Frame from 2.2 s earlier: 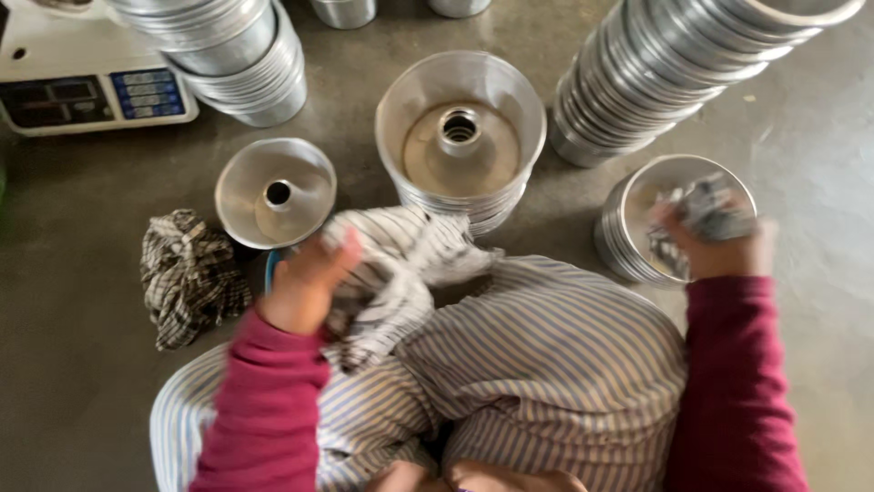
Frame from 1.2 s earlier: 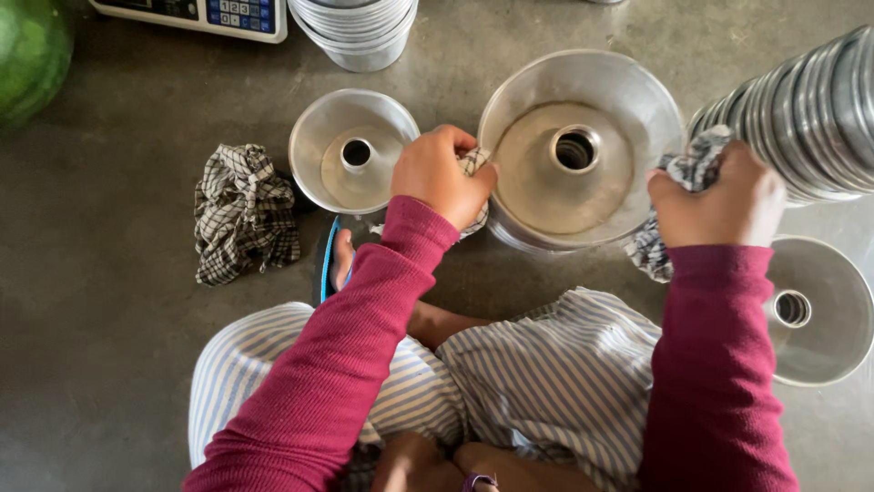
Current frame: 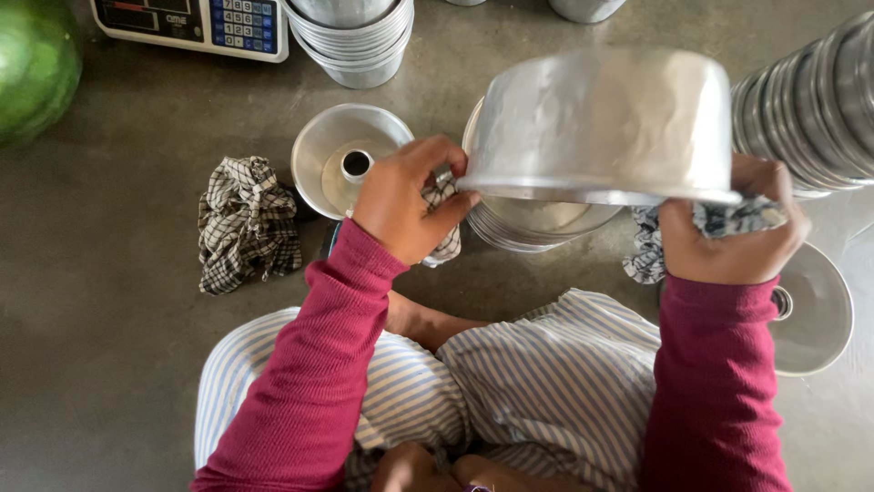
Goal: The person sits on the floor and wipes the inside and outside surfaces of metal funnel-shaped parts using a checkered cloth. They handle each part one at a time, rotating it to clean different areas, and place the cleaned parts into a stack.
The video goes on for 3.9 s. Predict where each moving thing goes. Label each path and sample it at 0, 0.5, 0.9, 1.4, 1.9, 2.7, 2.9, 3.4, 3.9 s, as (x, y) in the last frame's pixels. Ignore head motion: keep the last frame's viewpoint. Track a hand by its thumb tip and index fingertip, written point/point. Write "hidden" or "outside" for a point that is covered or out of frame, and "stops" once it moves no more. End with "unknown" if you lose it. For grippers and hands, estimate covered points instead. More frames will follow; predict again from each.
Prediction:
large aluminium tube pan: (601, 130) (604, 130) (620, 108) (568, 122) (510, 150) (507, 161) (522, 197) (514, 184) (528, 193)
white checkered cloth: (440, 221) (430, 233) (394, 181) (427, 181) (398, 255) (434, 233) (445, 265) (429, 242) (444, 249)
grey-white checkered cloth: (683, 230) (678, 224) (685, 214) (592, 273) (531, 306) (836, 283) (629, 120) (754, 182) (581, 182)
left hand: (473, 198)/(456, 171) (441, 233)/(428, 184) (353, 128)/(367, 126) (407, 194)/(409, 151) (385, 242)/(417, 150) (417, 221)/(433, 140) (437, 237)/(460, 163) (413, 219)/(438, 192) (425, 210)/(453, 195)
right hand: (683, 185)/(712, 182) (693, 182)/(710, 180) (714, 194)/(721, 182) (611, 214)/(609, 209) (545, 239)/(540, 234) (601, 214)/(599, 188) (537, 227)/(542, 188) (615, 205)/(617, 133) (587, 173)/(684, 165)

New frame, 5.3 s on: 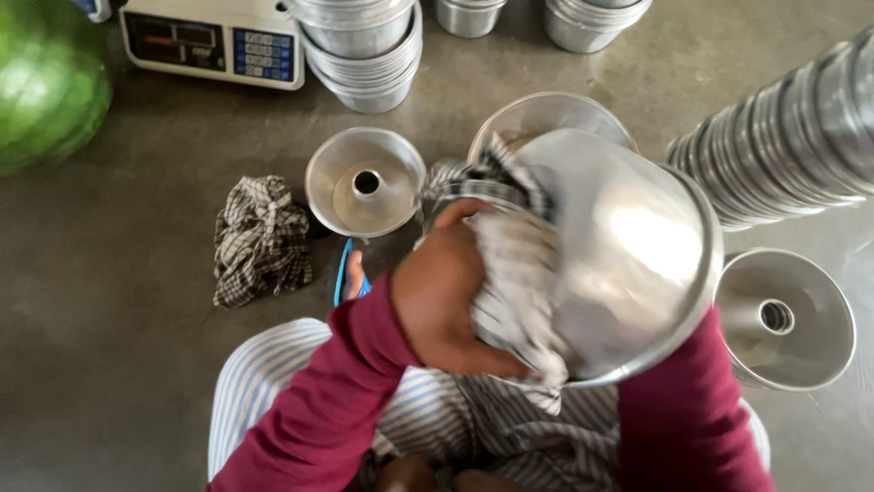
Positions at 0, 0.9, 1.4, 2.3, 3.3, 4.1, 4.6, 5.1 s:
large aluminium tube pan: (608, 257) (581, 253) (600, 258) (605, 261) (634, 259) (577, 243) (558, 232) (577, 247)
white checkered cloth: (505, 267) (488, 268) (508, 273) (500, 276) (519, 270) (502, 297) (473, 285) (486, 285)
left hand: (498, 367)/(520, 284) (530, 380)/(535, 283) (509, 379)/(515, 300) (522, 390)/(516, 315) (534, 394)/(540, 276) (518, 328)/(532, 267) (499, 307)/(500, 219) (517, 354)/(527, 257)
right hand: (552, 237)/(569, 179) (516, 249)/(533, 186) (537, 252)/(558, 187) (480, 278)/(490, 199) (566, 246)/(580, 167) (493, 276)/(503, 203) (496, 260)/(493, 207) (508, 242)/(506, 183)

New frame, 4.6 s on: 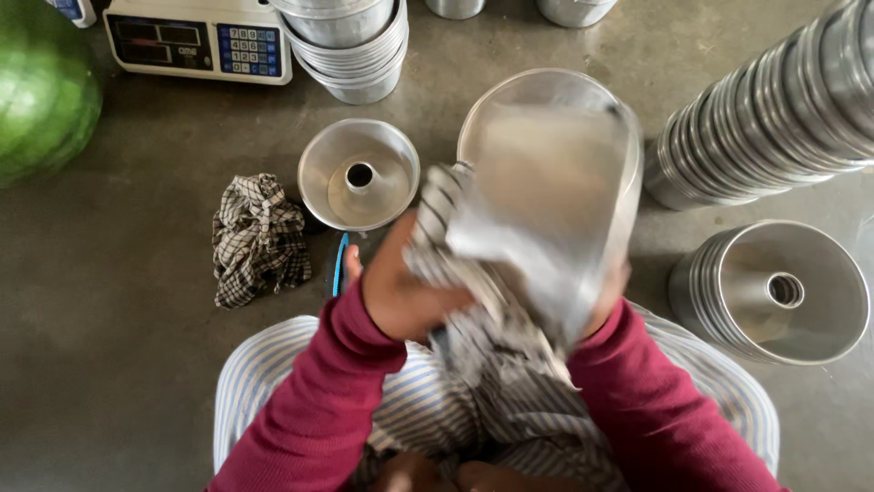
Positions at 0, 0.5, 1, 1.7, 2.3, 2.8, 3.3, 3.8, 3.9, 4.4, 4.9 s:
large aluminium tube pan: (549, 216) (567, 230) (598, 237) (486, 209) (511, 181) (728, 197) (799, 287) stops
large aluminium tube pan: (541, 102) (541, 102) (541, 102) (541, 102) (541, 102) (541, 102) (541, 102) (541, 102) (535, 148) (529, 142) (527, 146)
white checkered cloth: (464, 273) (477, 272) (485, 274) (397, 294) (413, 239) (505, 273) (450, 220) (429, 229) (441, 248) (452, 250) (464, 248)
grey-white checkered cloth: hidden hidden hidden (556, 250) (563, 273) (683, 338) (784, 310) (642, 221) (622, 206) (609, 218) (599, 228)
left hand: (489, 293)/(491, 206) (510, 341)/(518, 243) (513, 375)/(523, 250) (404, 272)/(411, 208) (431, 259)/(443, 168) (490, 230)/(508, 231) (419, 188)/(456, 147) (464, 202)/(425, 154) (467, 174)/(444, 156) (467, 181)/(447, 152) (473, 182)/(450, 157)
right hand: (488, 248)/(483, 194) (499, 228)/(495, 168) (531, 229)/(530, 167) (592, 202)/(570, 166) (481, 335)/(462, 304) (686, 317)/(688, 284) (772, 316)/(791, 277) (648, 185)/(644, 149) (636, 171)/(634, 144) (623, 181)/(637, 165) (611, 185)/(615, 161)

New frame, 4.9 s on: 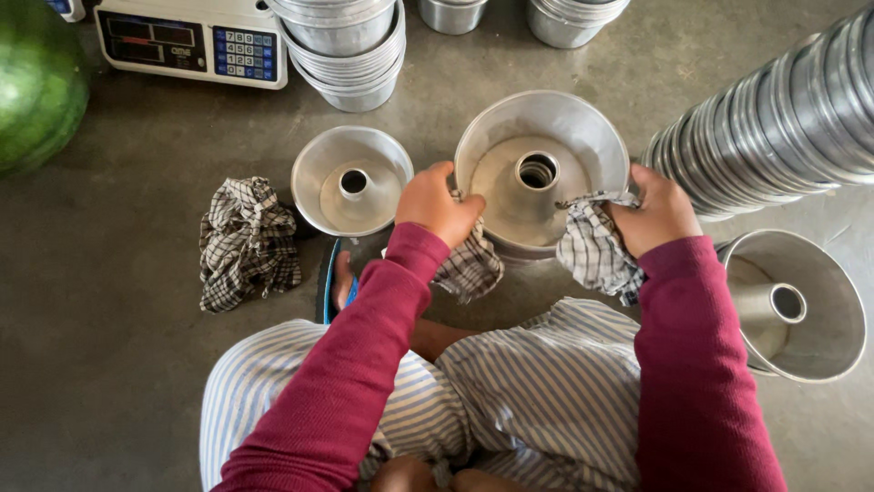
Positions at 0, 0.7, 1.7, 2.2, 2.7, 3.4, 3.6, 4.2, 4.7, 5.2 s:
large aluminium tube pan: (541, 171) (566, 163) (564, 172) (605, 171) (594, 169) (590, 183) (635, 166) (540, 184) (524, 186) (494, 210)
white checkered cloth: (467, 262) (461, 286) (467, 289) (462, 285) (438, 276) (405, 306) (415, 230) (426, 198) (431, 223) (420, 264)
grey-white checkered cloth: (598, 246) (543, 265) (553, 256) (594, 254) (614, 251) (616, 251) (617, 251) (539, 287) (519, 295) (499, 343)
left hand: (478, 198)/(455, 172) (487, 222)/(478, 163) (495, 238)/(469, 175) (475, 213)/(469, 184) (470, 206)/(454, 188) (405, 277)/(394, 268) (387, 205)/(389, 187) (438, 229)/(428, 154) (445, 220)/(435, 172) (419, 288)/(442, 209)
right hand: (611, 205)/(615, 181) (560, 273)/(552, 236) (577, 265)/(568, 230) (612, 218)/(665, 195) (627, 228)/(654, 237) (633, 226)/(662, 238) (661, 216)/(678, 211) (579, 241)/(578, 224) (555, 246)/(549, 224) (510, 273)/(498, 253)

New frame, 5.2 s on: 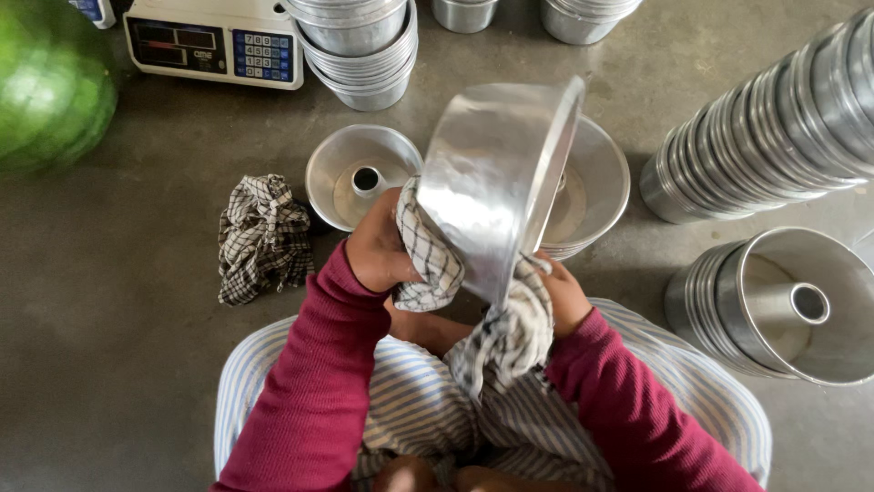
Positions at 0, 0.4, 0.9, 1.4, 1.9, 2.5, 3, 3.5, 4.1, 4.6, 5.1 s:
large aluminium tube pan: (498, 184) (475, 162) (518, 205) (514, 226) (550, 220) (623, 253) (642, 253) (613, 264) (491, 191) (515, 199) (479, 268)
white checkered cloth: (429, 253) (402, 219) (443, 247) (422, 275) (473, 286) (514, 278) (516, 271) (490, 294) (420, 281) (421, 278) (396, 345)
grey-white checkered cloth: (508, 335) (684, 240) hidden hidden hidden hidden hidden hidden (515, 225) (489, 345) (505, 264)
left hand: (427, 276)/(451, 199) (402, 218)/(411, 164) (447, 262)/(459, 201) (473, 250)/(473, 213) (500, 277)/(489, 216) (553, 364)/(527, 267) (541, 371)/(526, 267) (507, 372)/(528, 247) (413, 245)/(447, 162) (433, 279)/(465, 176) (415, 290)/(432, 247)
right hand: (520, 265)/(508, 245) (632, 200)/(635, 163) (463, 258)/(466, 189) (485, 258)/(477, 221) (503, 231)/(526, 162) (566, 223)/(567, 169) (622, 203)/(588, 163) (592, 228)/(592, 153) (513, 248)/(497, 218) (510, 287)/(493, 241) (509, 277)/(489, 251)

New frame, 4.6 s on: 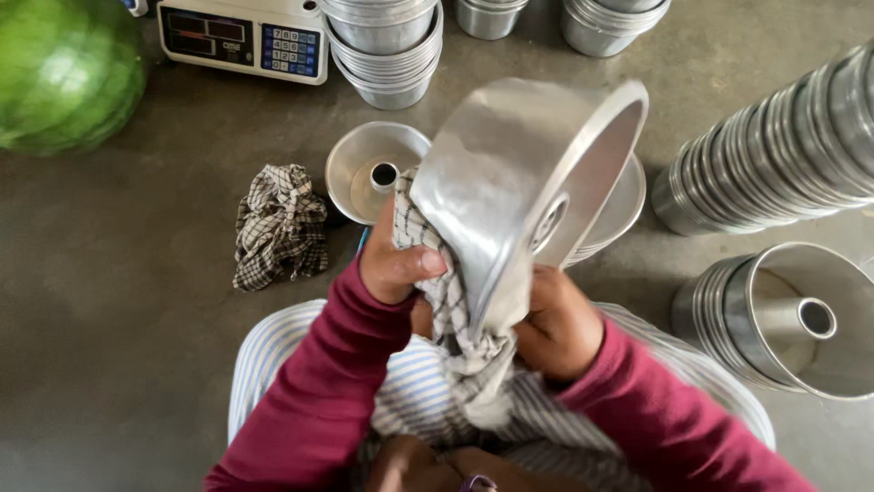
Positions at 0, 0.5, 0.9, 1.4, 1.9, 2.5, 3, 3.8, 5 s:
large aluminium tube pan: (526, 198) (486, 266) (483, 279) (528, 267) (843, 269) (814, 309) stops
large aluminium tube pan: (601, 205) (601, 205) (601, 205) (601, 205) (601, 205) (601, 205) (557, 156) (561, 138) (553, 132)
white checkered cloth: (437, 267) (407, 336) (432, 361) (485, 359) (648, 331) (416, 261) (478, 229) (443, 235) (427, 143)
grey-white checkered cloth: (498, 335) (515, 260) (561, 304) (587, 325) (810, 357) (727, 196) (630, 216) (631, 219) (594, 255)
left hand: (451, 266)/(482, 172) (427, 281)/(443, 242) (449, 352)/(435, 273) (491, 351)/(487, 298) (669, 264)/(663, 262) (442, 203)/(430, 172) (493, 177)/(472, 166) (474, 198)/(462, 176) (394, 146)/(411, 125)
right hand: (521, 281)/(506, 235) (518, 273)/(500, 247) (484, 364)/(490, 305) (539, 365)/(549, 314) (750, 354)/(805, 345) (743, 184)/(790, 154) (620, 190)/(658, 175) (633, 195)/(661, 197) (624, 206)/(615, 197)

